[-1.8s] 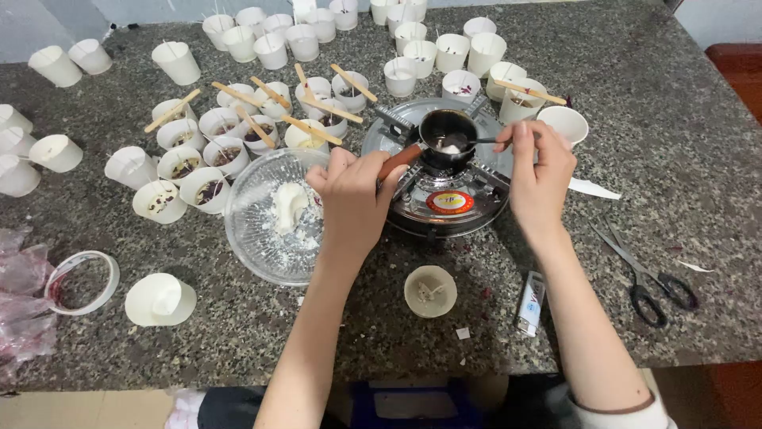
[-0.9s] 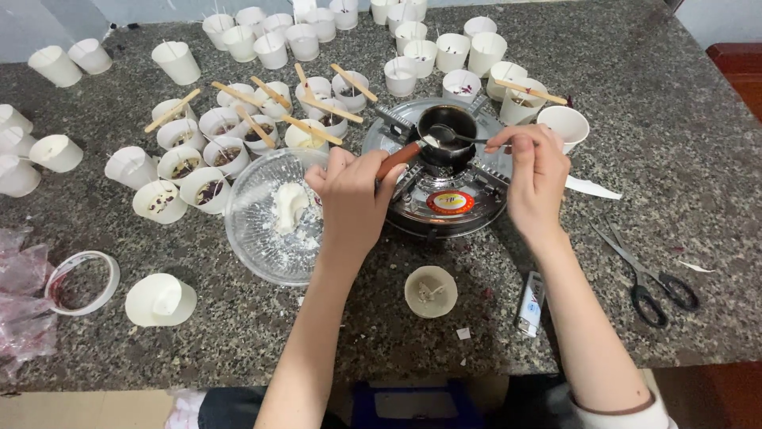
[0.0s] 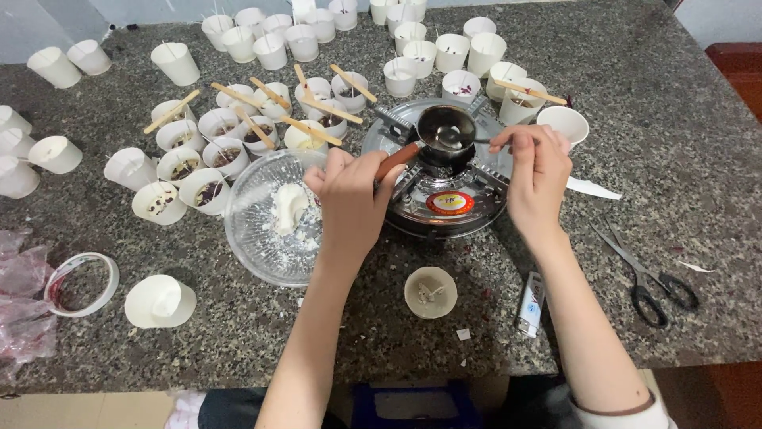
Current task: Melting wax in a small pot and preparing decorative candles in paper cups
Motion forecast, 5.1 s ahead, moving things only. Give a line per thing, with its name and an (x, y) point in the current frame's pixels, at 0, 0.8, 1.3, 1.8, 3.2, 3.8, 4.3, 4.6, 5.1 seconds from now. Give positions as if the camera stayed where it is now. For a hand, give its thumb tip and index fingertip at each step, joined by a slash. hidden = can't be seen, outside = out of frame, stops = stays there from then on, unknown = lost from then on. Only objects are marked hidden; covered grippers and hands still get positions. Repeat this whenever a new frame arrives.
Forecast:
metal spoon: (474, 141) (468, 153) (469, 147) (477, 142) (472, 141) (483, 124) (481, 141) (468, 146) (473, 143)
right hand: (525, 130)/(497, 145) (501, 151)/(481, 156) (515, 137)/(489, 151) (529, 122)/(500, 140) (517, 131)/(493, 147) (532, 120)/(500, 127) (522, 137)/(498, 148) (510, 141)/(485, 152) (521, 131)/(495, 143)

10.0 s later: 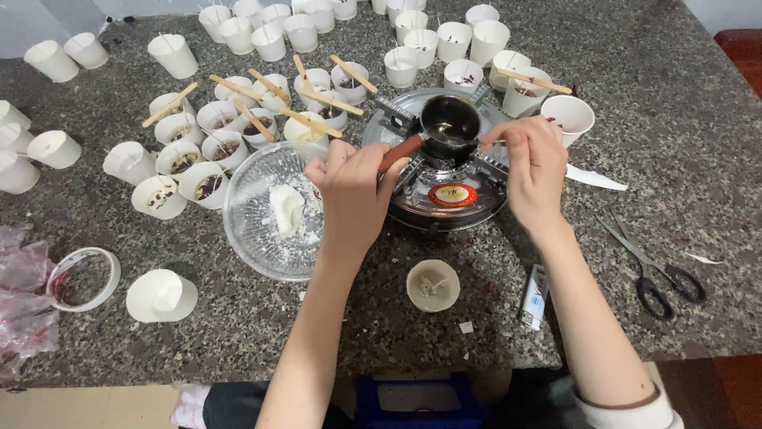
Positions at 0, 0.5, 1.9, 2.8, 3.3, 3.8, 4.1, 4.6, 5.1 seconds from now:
metal spoon: (470, 142) (471, 131) (469, 132) (480, 137) (484, 139) (475, 143) (473, 129) (476, 130) (480, 129)
right hand: (517, 126)/(486, 142) (515, 117)/(484, 131) (512, 125)/(488, 134) (531, 117)/(502, 136) (538, 112)/(503, 132) (522, 122)/(492, 142) (524, 112)/(492, 131) stops

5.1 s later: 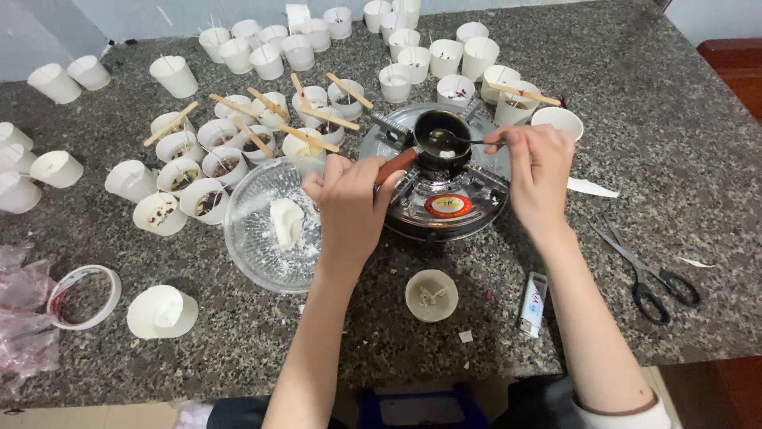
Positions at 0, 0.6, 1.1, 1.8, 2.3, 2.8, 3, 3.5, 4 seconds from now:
right hand: (515, 125)/(487, 142) (512, 126)/(490, 141) (516, 122)/(488, 140) (505, 126)/(480, 137) (499, 127)/(479, 137) (500, 128)/(481, 141) (508, 125)/(486, 138) (500, 129)/(486, 126) (503, 129)/(482, 139)

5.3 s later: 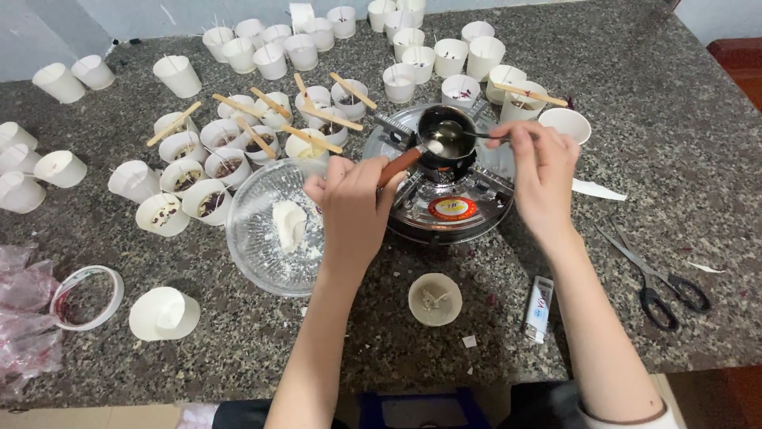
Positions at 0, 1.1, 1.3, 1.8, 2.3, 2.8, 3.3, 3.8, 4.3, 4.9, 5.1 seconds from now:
metal spoon: (476, 135) (479, 148) (477, 133) (486, 146) (480, 148) (481, 151) (485, 149) (475, 144) (479, 151) (469, 147) (479, 155)
right hand: (520, 125)/(492, 131) (520, 123)/(493, 142) (530, 122)/(504, 130) (553, 129)/(513, 144) (528, 135)/(502, 151) (521, 137)/(501, 153) (540, 133)/(507, 149) (514, 139)/(492, 150) (531, 132)/(501, 149) (514, 135)/(486, 145) (532, 131)/(498, 150)

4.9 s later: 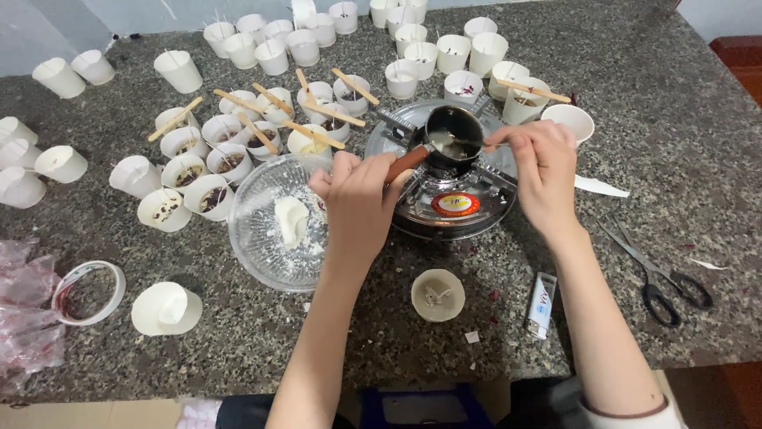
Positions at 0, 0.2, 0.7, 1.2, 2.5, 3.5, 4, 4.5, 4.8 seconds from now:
right hand: (519, 130)/(490, 141) (537, 126)/(501, 146) (519, 125)/(490, 145) (520, 124)/(492, 137) (536, 117)/(506, 137) (526, 123)/(496, 145) (524, 124)/(498, 146) (527, 121)/(502, 136) (524, 121)/(500, 133)

